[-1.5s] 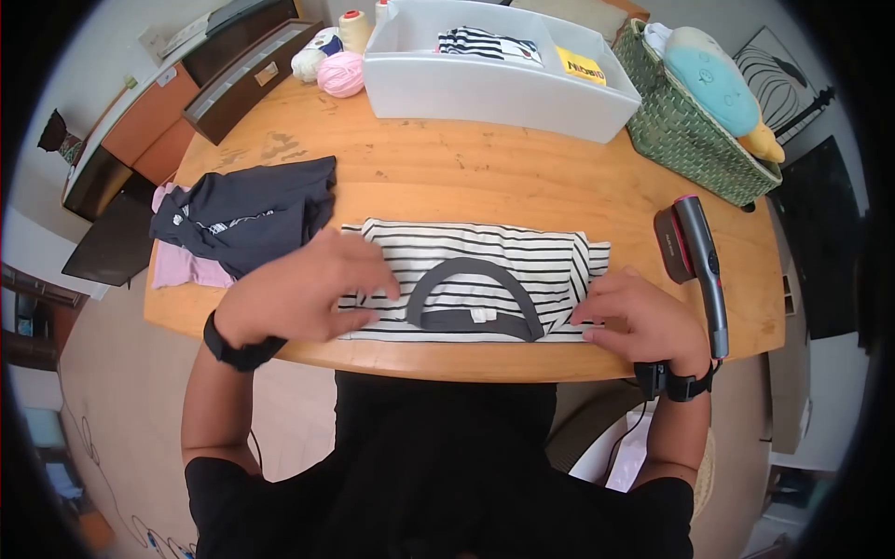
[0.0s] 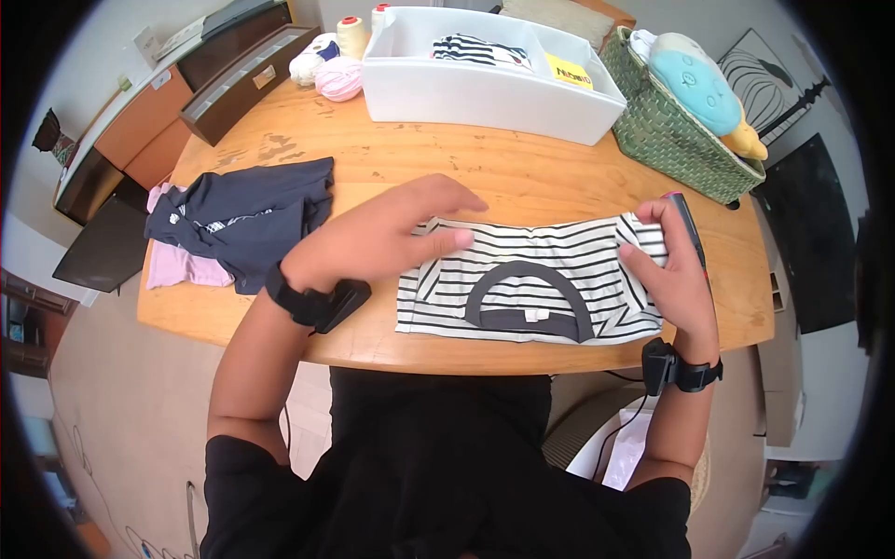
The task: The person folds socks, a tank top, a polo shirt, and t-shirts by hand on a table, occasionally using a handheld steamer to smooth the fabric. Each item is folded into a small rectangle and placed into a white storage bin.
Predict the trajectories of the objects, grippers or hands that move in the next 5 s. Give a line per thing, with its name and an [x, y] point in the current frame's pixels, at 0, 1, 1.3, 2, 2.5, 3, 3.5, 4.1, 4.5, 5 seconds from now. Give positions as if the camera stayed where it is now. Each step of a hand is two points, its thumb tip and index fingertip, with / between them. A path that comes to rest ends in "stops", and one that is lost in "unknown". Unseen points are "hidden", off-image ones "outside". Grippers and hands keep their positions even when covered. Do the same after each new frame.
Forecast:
white shirt with thin black stripes: [524, 277] [453, 266] [458, 270] [453, 253] [479, 72] [502, 28] [488, 50] [499, 63] [487, 46] [487, 46]
left hand: [470, 244]/[479, 210] [429, 243]/[441, 212] [432, 244]/[434, 214] [435, 226]/[427, 203] [451, 44]/[458, 17] outside [488, 40]/[503, 12] [496, 81]/[514, 48] [363, 93]/[370, 63] [276, 249]/[274, 228]
right hand: [622, 249]/[634, 219] [475, 334]/[446, 297] [498, 333]/[466, 290] [509, 179]/[493, 157] [513, 169]/[496, 157] unknown

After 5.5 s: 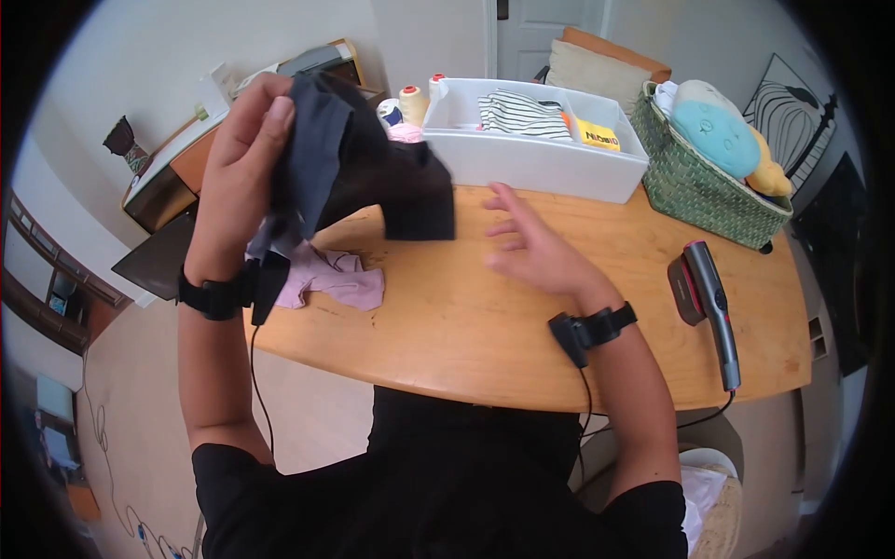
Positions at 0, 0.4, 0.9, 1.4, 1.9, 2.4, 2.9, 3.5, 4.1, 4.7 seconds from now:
dark navy graphic t-shirt: [343, 161] [436, 289] [413, 278] [426, 285] [463, 395] [484, 499] [497, 408] [498, 277] [502, 286] [501, 294]
left hand: [290, 104]/[310, 104] [488, 365]/[504, 338] [447, 320]/[473, 276] [428, 359]/[460, 335] [348, 385]/[359, 402] [284, 515]/[306, 527] [350, 358]/[367, 348] [430, 345]/[451, 319] [399, 343]/[422, 340] [421, 391]/[455, 377]
right hand: [488, 256]/[495, 185] [517, 265]/[492, 227] [513, 308]/[473, 236] [531, 262]/[538, 257] [615, 454]/[598, 453] outside [669, 371]/[661, 354] [588, 362]/[576, 318] [594, 391]/[591, 381] [605, 415]/[579, 391]

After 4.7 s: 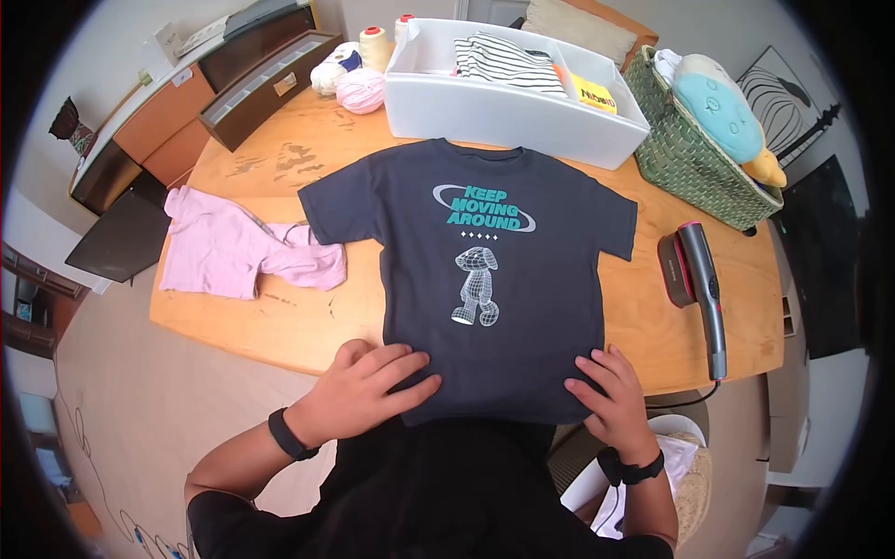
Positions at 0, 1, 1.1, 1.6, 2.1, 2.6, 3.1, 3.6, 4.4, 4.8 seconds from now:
dark navy graphic t-shirt: [482, 273] [464, 278] [463, 277] [470, 300] [476, 272] [480, 268] [478, 308] [479, 289] stops
left hand: [395, 389]/[434, 374] [343, 316]/[344, 288] [335, 324]/[330, 307] [326, 388]/[330, 374] [344, 241]/[324, 256] [349, 268]/[324, 274] [304, 393]/[313, 389] [337, 273]/[317, 277] [320, 204]/[303, 200] [328, 204]/[315, 192]
right hand: [594, 404]/[569, 381] [637, 376]/[639, 372] [653, 384]/[652, 378] [612, 432]/[613, 423] [603, 296]/[617, 309] [615, 295]/[627, 303] [624, 443]/[626, 439] [615, 329]/[627, 341] [651, 289]/[666, 266] [641, 284]/[657, 250]

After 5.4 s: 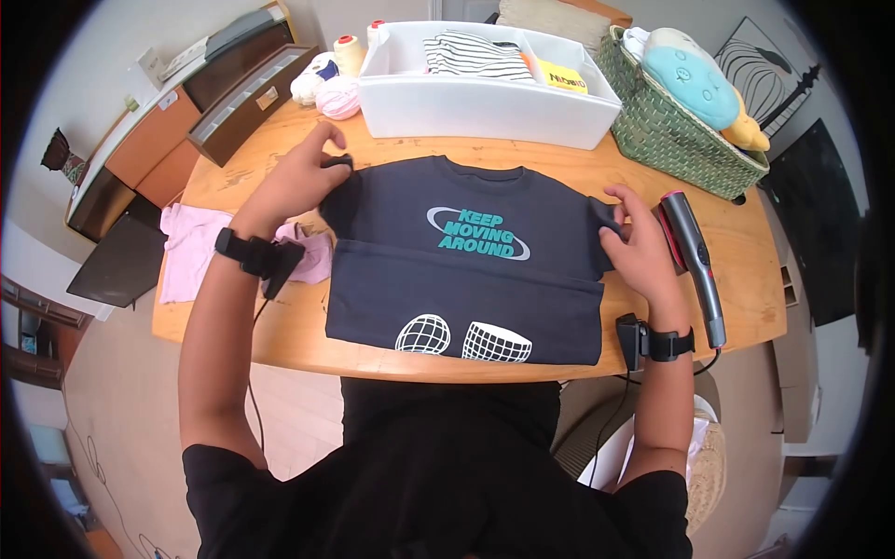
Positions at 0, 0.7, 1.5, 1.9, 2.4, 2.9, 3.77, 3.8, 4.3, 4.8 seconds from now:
dark navy graphic t-shirt: [468, 266] [468, 263] [467, 262] [468, 307] [468, 309] [471, 307] [470, 298] [470, 299] [407, 290] [400, 288]
left hand: [346, 170]/[340, 150] [381, 221]/[391, 204] [360, 209]/[363, 191] [343, 322]/[357, 298] [371, 270]/[376, 236] [380, 256]/[374, 241] [463, 336]/[470, 287] [475, 342]/[480, 291] [369, 220]/[418, 229] [359, 274]/[345, 234]
right hand: [607, 233]/[609, 192] [573, 241]/[570, 205] [607, 250]/[606, 235] [595, 362]/[586, 327] [567, 327]/[566, 282] [573, 274]/[575, 265] [590, 295]/[598, 287] [591, 295]/[599, 288] [440, 272]/[438, 208] [440, 329]/[418, 277]

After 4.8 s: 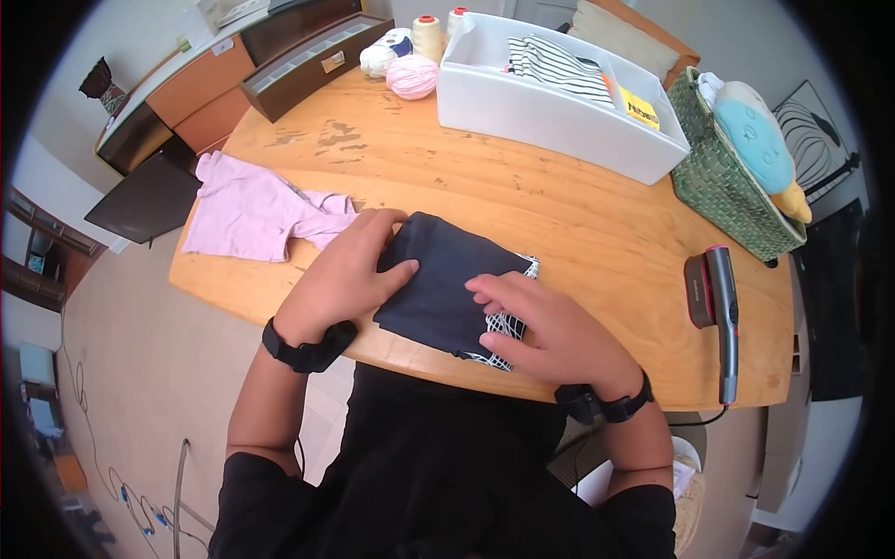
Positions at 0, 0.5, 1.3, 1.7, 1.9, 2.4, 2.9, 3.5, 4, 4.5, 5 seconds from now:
dark navy graphic t-shirt: [450, 288] [466, 299] outside [562, 64] [556, 64] [556, 76] [557, 61] stops
pink tank top: [263, 210] [263, 210] [263, 210] [263, 210] [263, 210] [263, 210] [263, 210] [316, 242] [464, 235] [653, 359] [498, 290]
left hand: [410, 266]/[403, 221] [445, 269]/[429, 244] outside [557, 23]/[537, 21] [548, 41]/outside [587, 92]/[577, 57] [357, 214]/[364, 171] [311, 212]/[329, 196] [356, 225]/[397, 200] [512, 433]/[590, 414] [392, 245]/[409, 198]
right hand: [490, 340]/[478, 283] [518, 283]/[514, 250] [551, 222]/[533, 220] [548, 221]/[529, 219] [548, 219]/[527, 217] [545, 217]/[525, 214] [549, 213]/[531, 211] [485, 271]/[482, 214] [587, 222]/[576, 198] [785, 215]/[783, 193] [557, 129]/[555, 92]

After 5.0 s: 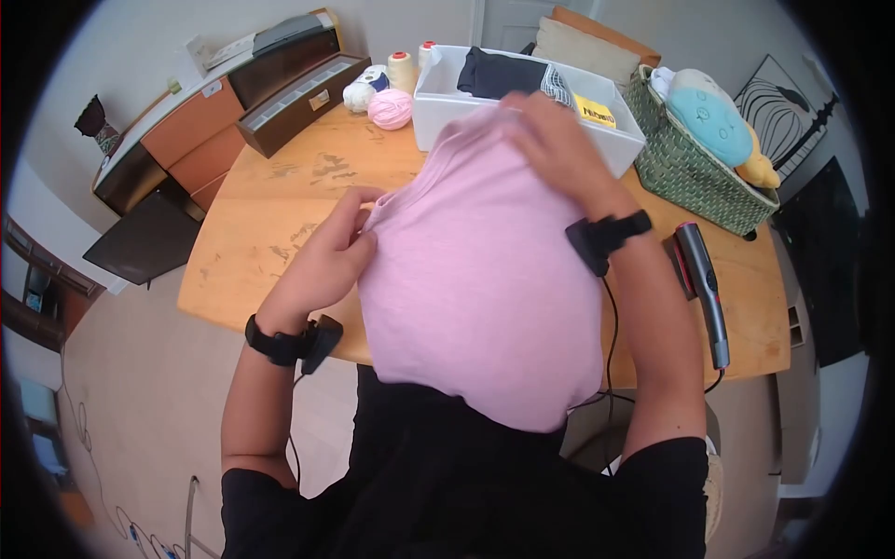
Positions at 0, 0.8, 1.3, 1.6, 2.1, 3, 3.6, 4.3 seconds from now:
pink tank top: [478, 279] [488, 279] [489, 281] [490, 290] [492, 259] stops
left hand: [383, 246]/[395, 207] [411, 308]/[430, 251] [368, 362]/[402, 346] [364, 380]/[379, 381] [354, 243]/[351, 250] [371, 287]/[384, 258] [366, 284]/[393, 242] [429, 193]/[435, 187]
right hand: [514, 138]/[510, 107] [577, 253]/[561, 215] [604, 384]/[590, 360] [602, 396]/[596, 385] [614, 301]/[621, 297] [601, 316]/[598, 294] [593, 290]/[585, 246] [587, 226]/[578, 201]

